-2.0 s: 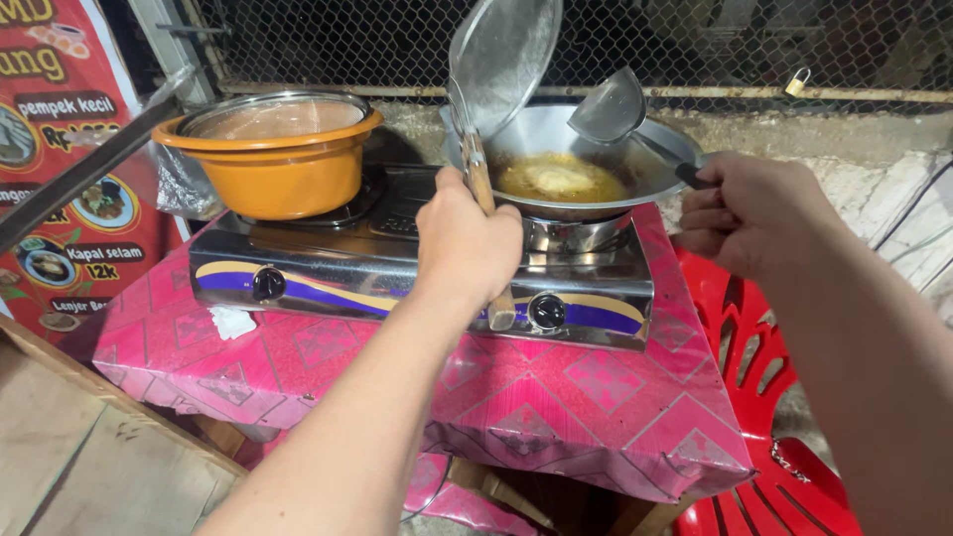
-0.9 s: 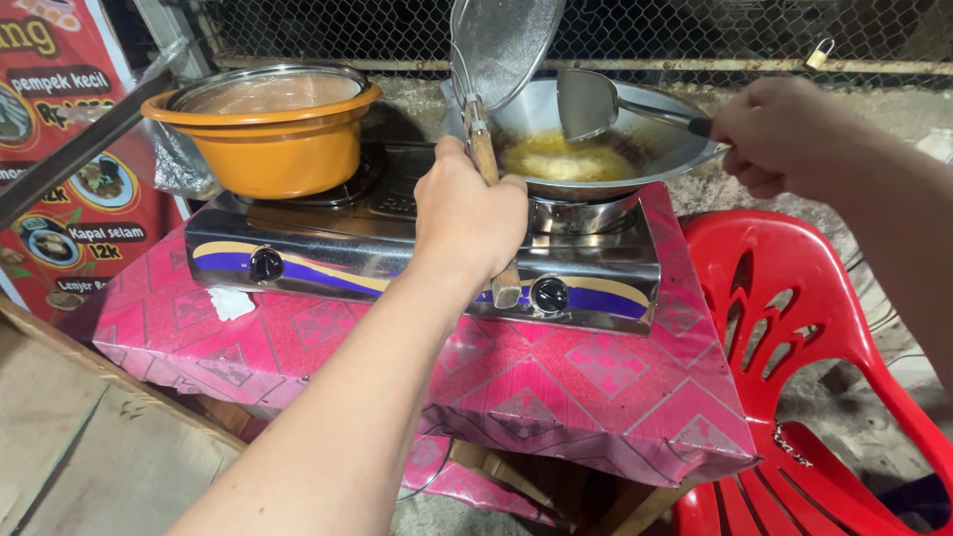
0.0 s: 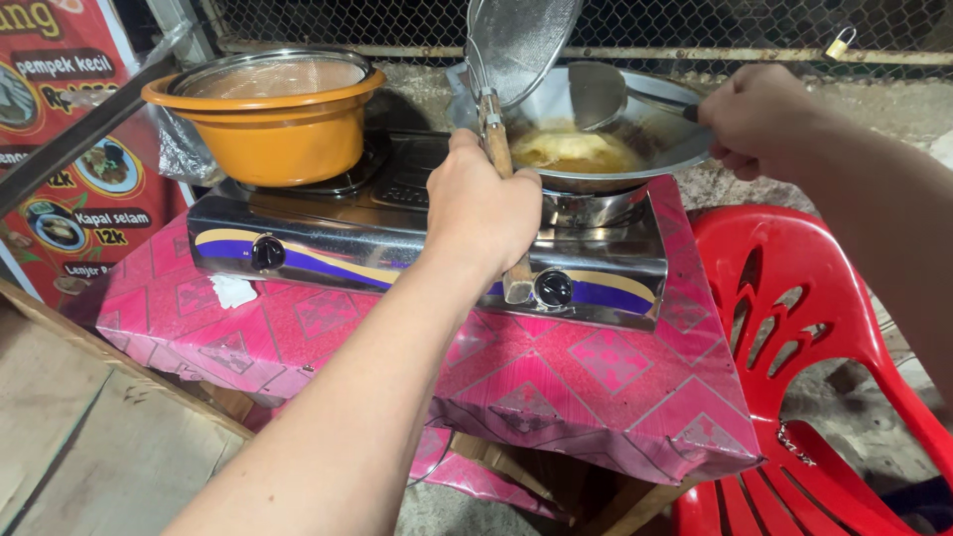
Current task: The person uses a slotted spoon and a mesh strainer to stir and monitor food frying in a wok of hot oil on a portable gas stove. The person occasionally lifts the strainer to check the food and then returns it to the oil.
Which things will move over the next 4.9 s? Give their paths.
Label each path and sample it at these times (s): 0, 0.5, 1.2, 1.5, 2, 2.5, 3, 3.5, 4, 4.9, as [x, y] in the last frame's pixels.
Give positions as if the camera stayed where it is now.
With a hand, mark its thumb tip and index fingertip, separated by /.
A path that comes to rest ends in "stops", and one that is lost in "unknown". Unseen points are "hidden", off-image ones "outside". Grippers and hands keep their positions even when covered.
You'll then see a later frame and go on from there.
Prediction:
mesh strainer with wooden handle: [514, 46] [513, 33] [512, 38] [515, 40] [505, 39] [516, 34] [517, 41] [526, 53] [527, 65] [508, 52]
metal spatula with black handle: [610, 94] [602, 109] [604, 109] [602, 95] [608, 111] [604, 117] [611, 93] [639, 104] [637, 125] [607, 108]
piece of fried fish cake (pempek): [572, 147] [572, 156] [561, 155] [552, 149] [577, 159] [568, 157] [567, 147] [576, 150] [581, 152] [559, 148]
left hand: [523, 174]/[484, 155] [517, 172]/[481, 153] [521, 173]/[482, 153] [521, 175]/[478, 152] [515, 175]/[476, 154] [522, 172]/[482, 151] [518, 176]/[480, 154] [526, 175]/[487, 160] [539, 136]/[544, 157] [529, 116]/[538, 135]
right hand: [701, 106]/[700, 124] [714, 111]/[718, 126] [703, 130]/[711, 140] [702, 111]/[710, 121] [717, 124]/[718, 129] [721, 127]/[721, 139] [705, 106]/[703, 121] [731, 110]/[726, 129] [718, 121]/[738, 116] [720, 119]/[741, 118]

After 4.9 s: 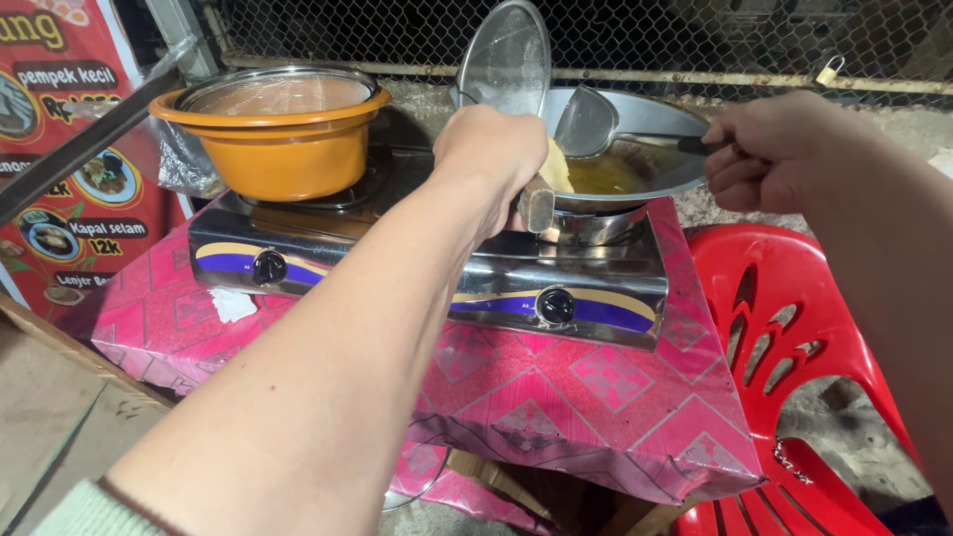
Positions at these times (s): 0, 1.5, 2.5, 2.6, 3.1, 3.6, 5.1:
metal spatula with black handle: [600, 128] [607, 100] [580, 143] [581, 141] [600, 130] [596, 126] [650, 128]
piece of fried fish cake (pempek): [554, 168] [559, 178] [559, 178] [559, 178] [575, 175] stops
left hand: [524, 137]/[533, 155] [509, 139]/[523, 154] [511, 148]/[520, 166] [508, 147]/[517, 165] [508, 152]/[520, 174] [518, 154]/[531, 166] [527, 149]/[537, 166]
right hand: [711, 141]/[731, 140] [687, 110]/[696, 124] [670, 145]/[671, 169] [660, 151]/[668, 179] [677, 134]/[681, 150] [690, 143]/[686, 161] [733, 171]/[732, 187]

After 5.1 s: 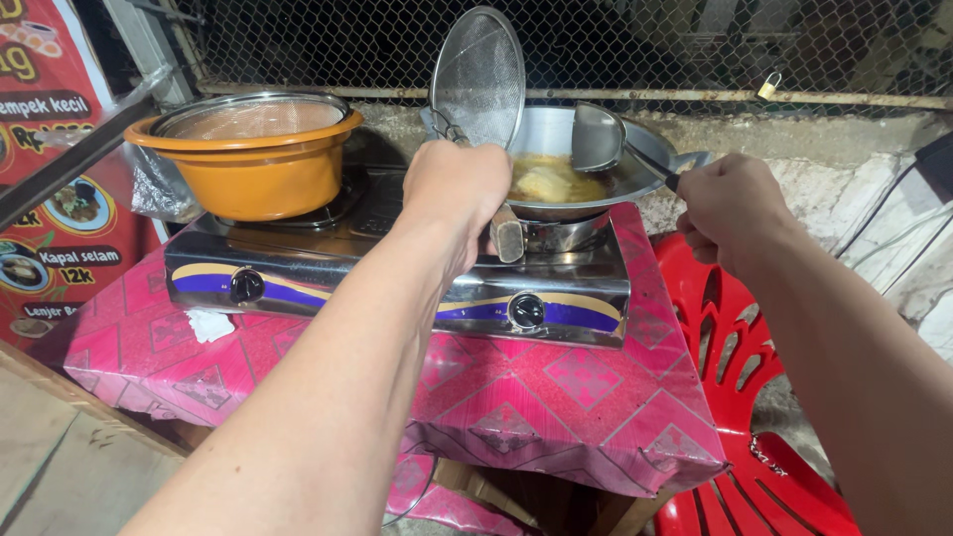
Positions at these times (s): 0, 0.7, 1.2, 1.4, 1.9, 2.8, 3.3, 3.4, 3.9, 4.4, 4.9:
mesh strainer with wooden handle: [476, 92] [481, 96] [477, 97] [472, 97] [467, 100] [492, 98] [493, 92] [494, 94] [501, 92] [499, 95] [493, 97]
left hand: [491, 162]/[502, 177] [495, 167]/[508, 184] [492, 163]/[504, 182] [487, 164]/[501, 182] [483, 166]/[496, 191] [503, 173]/[515, 194] [506, 174]/[516, 194] [508, 172]/[516, 191] [515, 172]/[524, 189] [515, 171]/[524, 191] [504, 178]/[514, 197]
right hand: [685, 178]/[686, 194] [682, 183]/[683, 199] [676, 184]/[681, 197] [664, 183]/[666, 195] [662, 185]/[662, 195] [672, 183]/[679, 204] [671, 185]/[677, 203] [670, 186]/[679, 201] [672, 187]/[678, 204] [681, 196]/[681, 211] [677, 189]/[677, 208]

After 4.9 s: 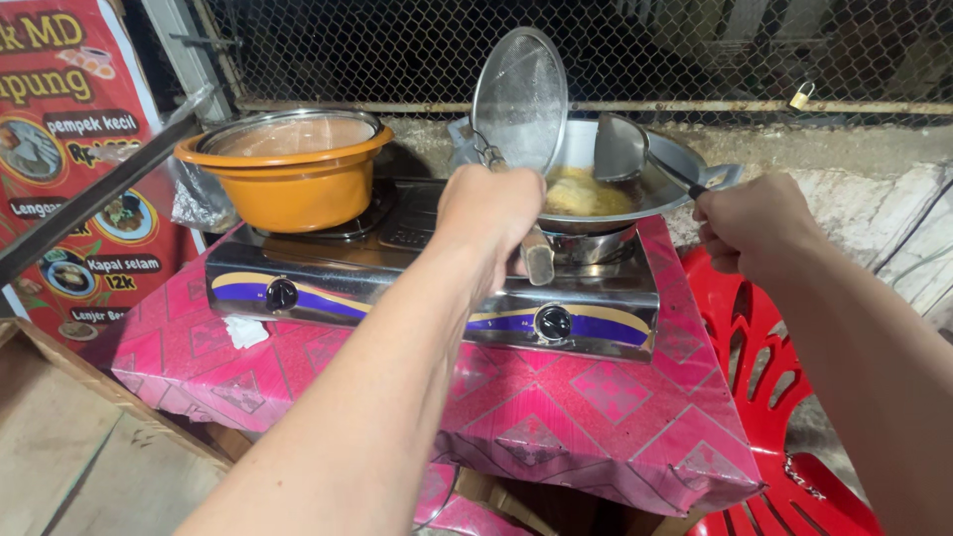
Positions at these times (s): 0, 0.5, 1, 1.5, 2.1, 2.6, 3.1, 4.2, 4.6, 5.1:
mesh strainer with wooden handle: [518, 110] [505, 104] [506, 98] [496, 97] [499, 106] [501, 111] [526, 120] [499, 108] [565, 154] [543, 150]
metal spatula with black handle: [631, 150] [642, 136] [634, 169] [646, 184] [637, 195] [606, 182] [622, 193] [618, 187] [618, 156] [589, 94]
piece of fried fish cake (pempek): [572, 197] [572, 197] [573, 190] [572, 184] [560, 179] [550, 166] [564, 181] [573, 156] [563, 133] [540, 155]
left hand: [528, 190]/[537, 208] [522, 164]/[537, 171] [533, 141]/[550, 150] [519, 135]/[532, 152] [516, 143]/[527, 156] [520, 150]/[529, 169] [536, 156]/[542, 168] [526, 138]/[538, 146] [531, 125]/[541, 126] [492, 105]/[498, 119]
right hand: [701, 199]/[702, 218] [719, 148]/[731, 151] [738, 120]/[743, 111] [749, 76]/[763, 85] [730, 72]/[750, 88] [683, 132]/[694, 153] [721, 95]/[749, 84] [736, 151]/[740, 165] [728, 123]/[753, 102] [711, 110]/[735, 85]

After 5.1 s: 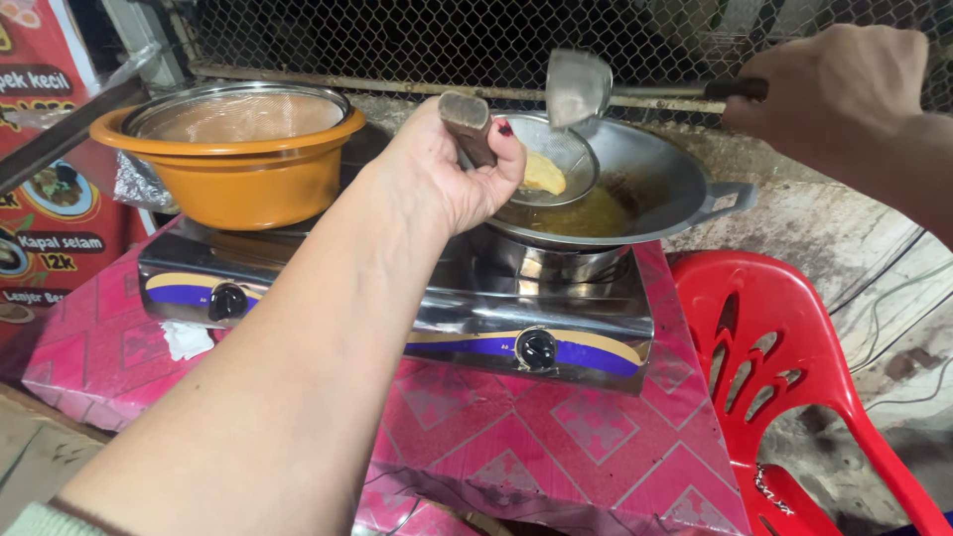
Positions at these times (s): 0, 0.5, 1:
mesh strainer with wooden handle: [542, 158] [537, 138] [563, 135]
metal spatula with black handle: [594, 89] [627, 113] [608, 177]
piece of fried fish cake (pempek): [542, 174] [532, 161] [560, 155]
left hand: [484, 100]/[491, 118] [463, 63]/[476, 84] [496, 79]/[509, 93]
right hand: [733, 120]/[761, 92] [762, 130]/[787, 105] [699, 193]/[709, 190]

